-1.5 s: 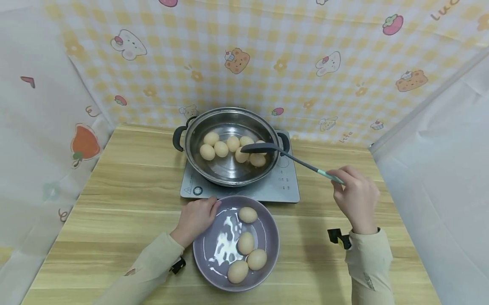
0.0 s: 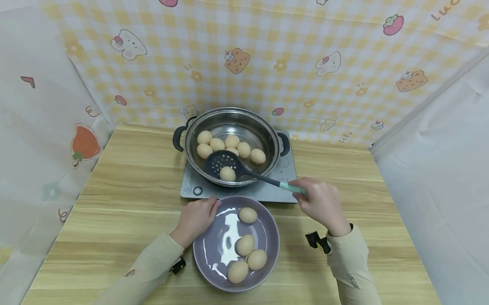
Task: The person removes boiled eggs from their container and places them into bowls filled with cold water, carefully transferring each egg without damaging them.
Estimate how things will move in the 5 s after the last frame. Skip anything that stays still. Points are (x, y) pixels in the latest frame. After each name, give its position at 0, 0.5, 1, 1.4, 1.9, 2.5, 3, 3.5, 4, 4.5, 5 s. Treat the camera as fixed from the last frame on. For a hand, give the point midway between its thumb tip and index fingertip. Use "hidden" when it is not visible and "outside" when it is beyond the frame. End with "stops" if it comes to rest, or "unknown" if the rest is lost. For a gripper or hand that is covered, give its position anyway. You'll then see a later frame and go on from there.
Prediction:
gray slotted spoon with mint handle: (248, 171) (247, 174) (251, 176) (263, 180) (277, 198) (276, 216) (265, 227) (266, 227) (266, 225) (276, 181) (275, 154)
light brown egg: (228, 175) (226, 173) (223, 169) (237, 172) (263, 187) (260, 212) (238, 236) (233, 240) (209, 242) stops
right hand: (290, 190) (287, 192) (290, 192) (307, 202) (330, 224) (333, 240) (323, 245) (319, 243) (322, 238) (332, 207) (324, 176)

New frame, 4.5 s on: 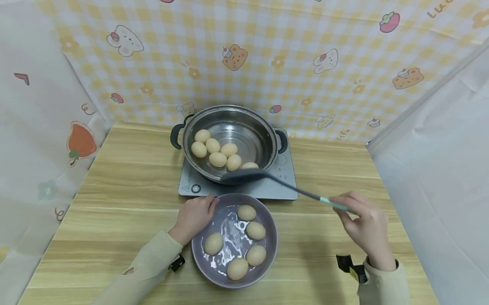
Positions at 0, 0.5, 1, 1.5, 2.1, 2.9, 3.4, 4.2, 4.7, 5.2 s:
gray slotted spoon with mint handle: (274, 178) (273, 151) (261, 164) (247, 165) (246, 170) (252, 174) (262, 175) (271, 194) (269, 214) (266, 224)
light brown egg: (234, 163) (234, 163) (225, 171) (221, 171) (223, 170) (237, 155) (245, 159) (240, 192) (237, 219) (240, 234)
right hand: (329, 203) (321, 173) (306, 175) (293, 178) (288, 185) (294, 188) (309, 192) (324, 215) (324, 232) (321, 240)

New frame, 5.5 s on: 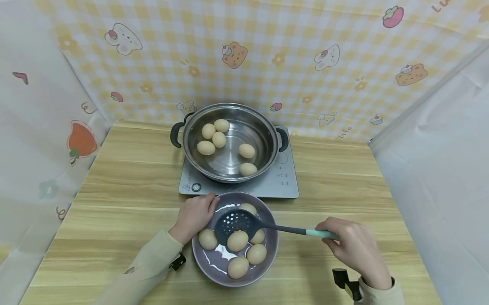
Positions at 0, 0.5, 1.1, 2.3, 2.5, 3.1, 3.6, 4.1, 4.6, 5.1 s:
gray slotted spoon with mint handle: (264, 225) (264, 226) (268, 217) (273, 163) (271, 165) (263, 167) (261, 168) (260, 169) (260, 171) (268, 177)
light brown egg: (238, 241) (241, 247) (227, 235) stops
light brown egg: (248, 169) (248, 169) (248, 169) (247, 169) (245, 170) (240, 172) (234, 172) (231, 171) (233, 167) (240, 169)
right hand: (320, 239) (319, 236) (322, 226) (321, 177) (318, 180) (309, 183) (306, 184) (304, 185) (304, 186) (317, 196)

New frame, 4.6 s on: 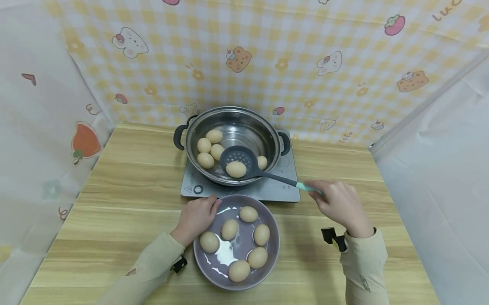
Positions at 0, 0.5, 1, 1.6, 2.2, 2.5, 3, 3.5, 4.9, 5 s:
gray slotted spoon with mint handle: (263, 174) (270, 180) (279, 191) (275, 215) (272, 226) (272, 228) (274, 233) (277, 210) (274, 167) (273, 167)
light brown egg: (236, 169) (243, 172) (251, 184) (246, 220) (249, 239) (249, 241) (243, 251) (242, 233) stops
light brown egg: (261, 162) (261, 162) (261, 162) (261, 162) (261, 162) (261, 162) (261, 162) (261, 162) (247, 172) (245, 173)
right hand: (306, 190) (319, 199) (333, 216) (332, 237) (328, 243) (327, 244) (330, 240) (334, 227) (320, 181) (319, 183)

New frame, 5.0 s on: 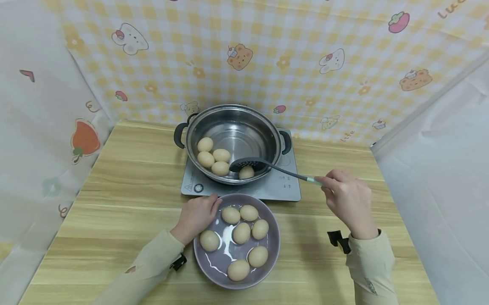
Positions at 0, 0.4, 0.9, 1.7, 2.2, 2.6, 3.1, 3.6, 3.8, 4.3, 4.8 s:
gray slotted spoon with mint handle: (274, 166) (268, 169) (262, 171) (247, 173) (251, 175) (263, 181) (273, 203) (271, 218) (270, 224) stops
light brown egg: (246, 173) (235, 174) (226, 173) (215, 163) (238, 155) (241, 172) (248, 196) (249, 219) (246, 232) (239, 239) (243, 246)
right hand: (320, 183) (315, 186) (304, 188) (286, 188) (294, 192) (310, 203) (324, 226) (324, 241) (324, 244) (324, 242) (321, 238)

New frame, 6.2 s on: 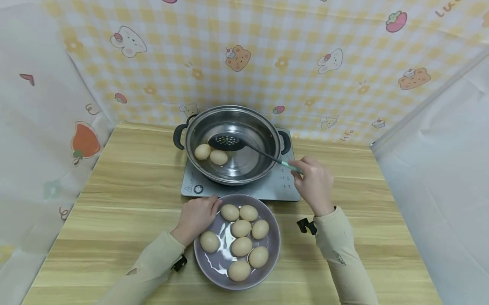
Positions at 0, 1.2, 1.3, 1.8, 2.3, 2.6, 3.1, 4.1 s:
gray slotted spoon with mint handle: (250, 146) (245, 170) (245, 169) (246, 170) (246, 171) (255, 171) (271, 170) (269, 216)
light brown egg: (219, 158) (218, 171) (217, 170) (215, 168) (213, 161) (223, 161) (240, 155) (234, 221)
right hand: (290, 167) (287, 190) (286, 191) (284, 189) (285, 189) (296, 191) (313, 194) (323, 237)

